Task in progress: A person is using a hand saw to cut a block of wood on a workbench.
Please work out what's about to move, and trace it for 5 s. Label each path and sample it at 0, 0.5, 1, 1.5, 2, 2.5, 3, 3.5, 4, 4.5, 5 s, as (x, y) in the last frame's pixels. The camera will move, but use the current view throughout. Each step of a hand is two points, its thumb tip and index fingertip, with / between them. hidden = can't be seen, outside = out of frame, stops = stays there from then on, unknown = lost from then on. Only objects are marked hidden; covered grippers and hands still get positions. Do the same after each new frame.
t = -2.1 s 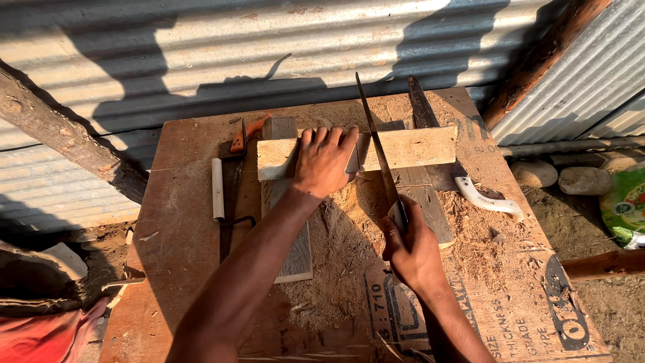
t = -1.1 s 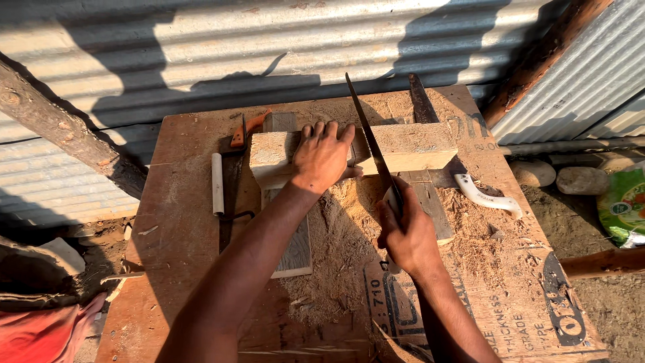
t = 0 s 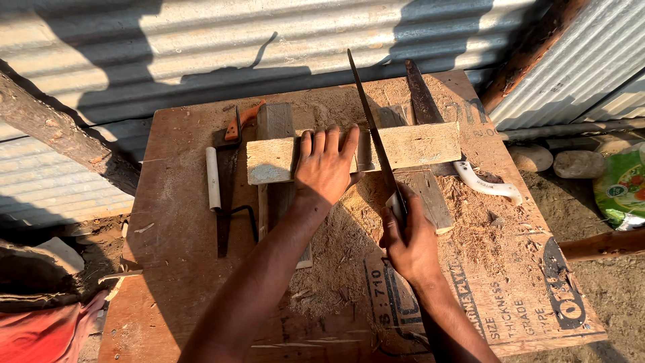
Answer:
narrow pruning saw with white handle: (380, 151) (377, 145) (381, 162) (379, 159) (380, 157) (380, 157) (379, 157) (379, 156) (377, 154) (375, 177) (375, 177)
wide rusty hand saw with white handle: (443, 167) (443, 167) (443, 167) (443, 167) (443, 167) (443, 167) (443, 167) (443, 167) (443, 167) (455, 153) (455, 154)
left hand: (361, 175)/(353, 128) (366, 168)/(349, 120) (366, 170)/(349, 115) (365, 167)/(348, 111) (365, 167)/(347, 113) (363, 166)/(347, 110) (362, 165)/(347, 111) (364, 166)/(346, 112) (366, 151)/(372, 127) (490, 178)/(477, 161) (495, 175)/(474, 172)
right hand: (385, 212)/(395, 184) (380, 199)/(391, 165) (394, 220)/(402, 186) (391, 219)/(399, 180) (390, 215)/(398, 179) (385, 211)/(396, 172) (386, 213)/(398, 177) (389, 204)/(398, 174) (373, 231)/(380, 199) (476, 190)/(488, 167) (472, 203)/(482, 194)

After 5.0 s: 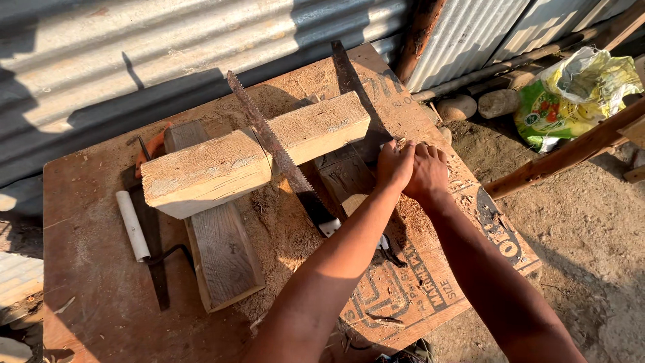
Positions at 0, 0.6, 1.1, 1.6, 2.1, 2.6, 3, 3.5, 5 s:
narrow pruning saw with white handle: (297, 182) (297, 182) (293, 171) (283, 171) (41, 297) (73, 321) (89, 335) (77, 356) (77, 356)
wide rusty hand saw with white handle: (373, 131) (422, 82) (310, 92) (287, 101) (259, 103) (246, 116) (254, 111) (265, 121) (289, 160)
left hand: (413, 141)/(397, 142) (422, 163)/(425, 140) (296, 188)/(278, 181) (289, 186)/(285, 175) (53, 310)/(35, 303) (75, 317)/(69, 310) (94, 298)/(76, 300) (259, 180)/(254, 160) (248, 134)/(248, 130)
right hand: (402, 173)/(409, 161) (421, 142)/(415, 154) (344, 157)/(329, 177) (329, 161)/(315, 184) (314, 160)/(300, 185) (302, 169)/(290, 195) (310, 167)/(294, 191) (307, 181)/(298, 201) (316, 228)/(320, 234)

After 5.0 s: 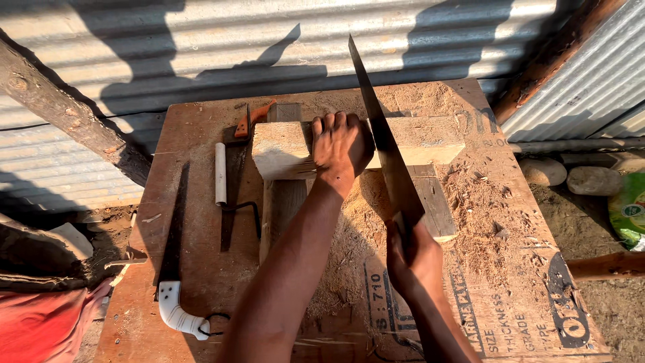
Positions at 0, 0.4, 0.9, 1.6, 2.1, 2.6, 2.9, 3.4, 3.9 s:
wide rusty hand saw with white handle: (389, 156) (396, 158) (393, 180) (395, 155) (398, 163) (392, 153) (396, 187) (388, 140) (389, 135)
left hand: (347, 126)/(348, 123) (347, 134)/(350, 123) (355, 127)/(347, 114) (347, 150)/(348, 130) (344, 133)/(345, 123) (345, 142)/(344, 126) (347, 130)/(343, 121) stops
right hand: (391, 227)/(391, 235) (394, 227)/(390, 228) (391, 243)/(387, 241) (397, 224)/(399, 234) (400, 231)/(404, 242) (394, 225)/(399, 226) (401, 257)/(405, 271) (384, 212)/(390, 225) (386, 203)/(391, 210)

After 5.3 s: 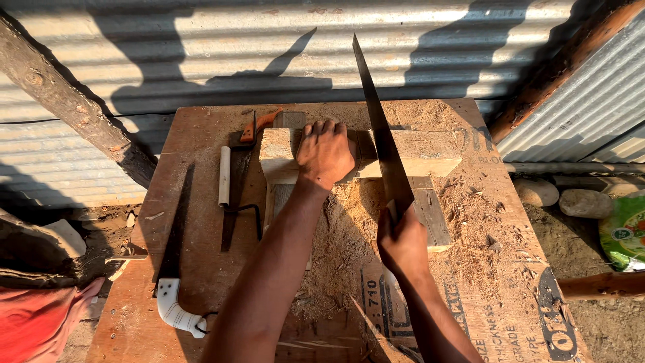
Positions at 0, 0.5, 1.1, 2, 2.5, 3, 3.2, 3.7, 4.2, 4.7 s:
wide rusty hand saw with white handle: (386, 151) (388, 156) (387, 162) (392, 164) (389, 163) (391, 174) (394, 190) (394, 183) (395, 179) (394, 170)
right hand: (384, 213)/(385, 219) (383, 215)/(386, 224) (384, 229)/(390, 238) (389, 228)/(391, 237) (387, 227)/(392, 233) (389, 236)/(392, 242) (393, 257)/(400, 259) (391, 249)/(389, 261) (390, 245)/(385, 252) (394, 238)/(397, 233)

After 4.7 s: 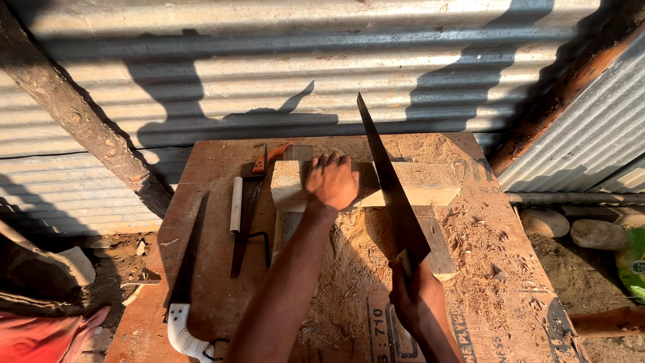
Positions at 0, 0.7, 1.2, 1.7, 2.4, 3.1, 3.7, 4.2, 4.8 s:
wide rusty hand saw with white handle: (395, 200) (390, 199) (394, 207) (396, 217) (395, 204) (396, 214) (395, 211) (396, 212) (393, 194)
right hand: (397, 265)/(400, 260) (389, 263)/(392, 265) (394, 268)/(399, 267) (399, 285)/(403, 274) (394, 263)/(399, 257) (396, 281)/(403, 280) (395, 278)/(401, 274) (397, 278)/(403, 273) (391, 259)/(394, 257)

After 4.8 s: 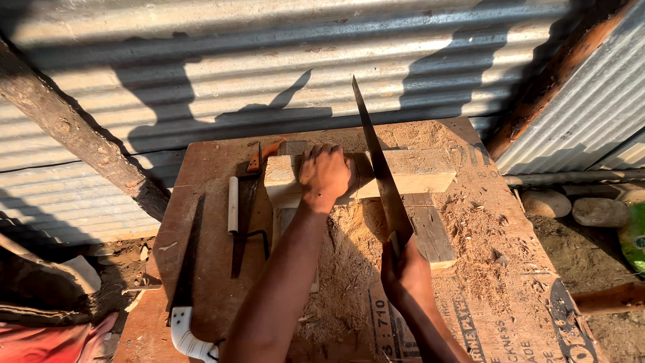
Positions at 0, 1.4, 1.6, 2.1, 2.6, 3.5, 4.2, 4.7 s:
wide rusty hand saw with white handle: (387, 187) (389, 205) (383, 184) (387, 185) (385, 185) (387, 187) (392, 218) (394, 218)
left hand: (348, 162)/(339, 158) (343, 162)/(336, 158) (340, 163)/(338, 160) (339, 168)/(337, 162) (341, 163)/(338, 161) (338, 174)/(338, 159) (350, 165)/(341, 159) (349, 166)/(341, 157)
right hand: (388, 252)/(392, 250) (389, 267)/(384, 269) (385, 244)/(384, 240) (386, 246)/(391, 240) (385, 249)/(391, 252) (385, 249)/(391, 249) (397, 287)/(394, 290) (398, 290)/(394, 293)

